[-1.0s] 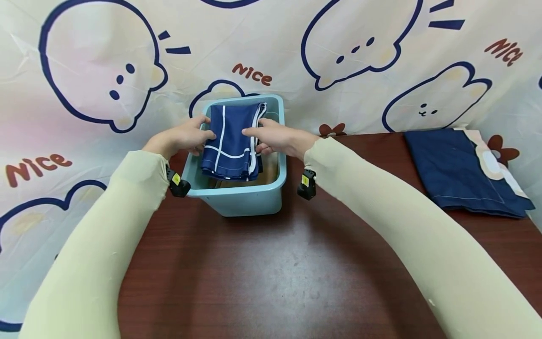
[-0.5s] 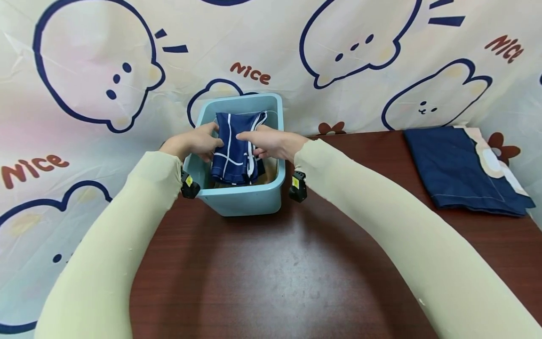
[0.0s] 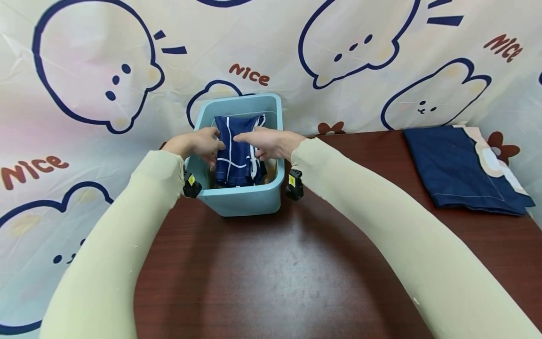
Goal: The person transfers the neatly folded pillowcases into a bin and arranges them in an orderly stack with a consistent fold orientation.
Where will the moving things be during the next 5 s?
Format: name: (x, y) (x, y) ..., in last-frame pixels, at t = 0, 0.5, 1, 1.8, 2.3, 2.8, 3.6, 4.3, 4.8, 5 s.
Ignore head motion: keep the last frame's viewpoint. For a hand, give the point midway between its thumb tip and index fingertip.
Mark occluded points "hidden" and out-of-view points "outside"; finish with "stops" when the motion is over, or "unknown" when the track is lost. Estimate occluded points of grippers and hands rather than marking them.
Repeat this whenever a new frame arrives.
folded navy pillowcase with white grid lines: (238, 152) (242, 165) stops
left hand: (219, 140) (221, 136) (219, 136) (217, 134) (220, 135) (226, 138) (245, 141) (261, 150) (273, 161) (277, 162)
right hand: (239, 134) (234, 133) (232, 138) (240, 139) (245, 141) (250, 140) (267, 141) (296, 146) (316, 150) (323, 153)

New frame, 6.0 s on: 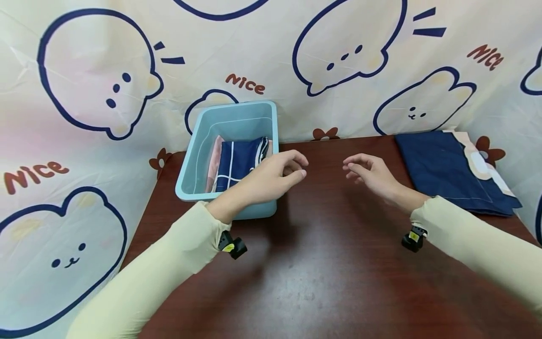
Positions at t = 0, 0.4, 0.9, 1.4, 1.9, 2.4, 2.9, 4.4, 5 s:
folded navy pillowcase with peach and white print: (454, 172) (454, 172) (454, 172) (454, 172) (454, 172) (454, 172) (455, 173) (413, 196) (414, 195)
left hand: (302, 169) (320, 174) (335, 188) (336, 196) (331, 200) (332, 203) (337, 204) (356, 202) (364, 199)
right hand: (340, 163) (350, 165) (359, 169) (371, 173) (388, 171) (414, 176) (416, 183) (389, 192) (436, 185)

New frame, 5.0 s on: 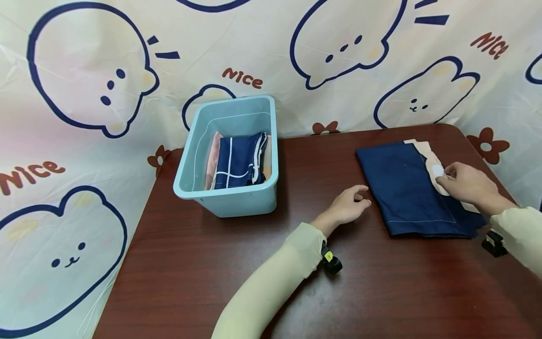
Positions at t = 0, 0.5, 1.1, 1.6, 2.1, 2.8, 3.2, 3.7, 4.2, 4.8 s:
folded navy pillowcase with peach and white print: (416, 189) (416, 190) (414, 195) (414, 199) (414, 199) (414, 199) (414, 200) (412, 199) (410, 197) (407, 196)

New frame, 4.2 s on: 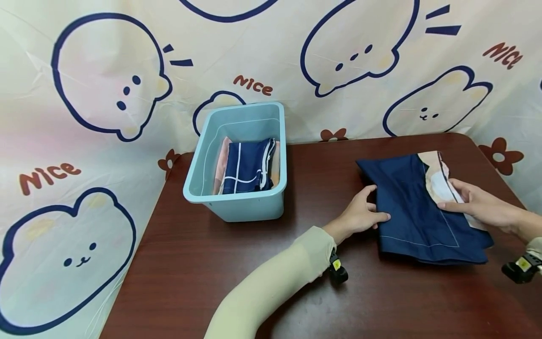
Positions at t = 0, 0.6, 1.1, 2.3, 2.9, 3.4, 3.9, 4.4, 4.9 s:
folded navy pillowcase with peach and white print: (420, 207) (417, 206) (410, 207) (396, 197) (389, 192) (378, 187) (368, 183) (356, 179) (343, 174)
left hand: (379, 200) (374, 198) (367, 198) (351, 188) (343, 182) (334, 179) (323, 174) (310, 169) (296, 162)
right hand: (431, 189) (426, 189) (421, 190) (414, 180) (406, 173) (397, 171) (387, 168) (374, 164) (360, 156)

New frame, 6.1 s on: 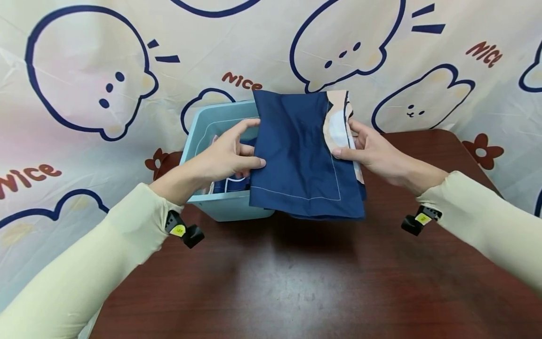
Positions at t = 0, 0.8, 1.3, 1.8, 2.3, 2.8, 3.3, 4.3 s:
folded navy pillowcase with peach and white print: (305, 154) (277, 147) (259, 143) (246, 141) (235, 146) (229, 154) (227, 153) (229, 158)
left hand: (259, 140) (234, 131) (219, 129) (203, 130) (194, 134) (189, 144) (190, 140) (203, 144)
right hand: (326, 136) (300, 129) (282, 124) (268, 120) (254, 127) (243, 133) (241, 128) (233, 134)

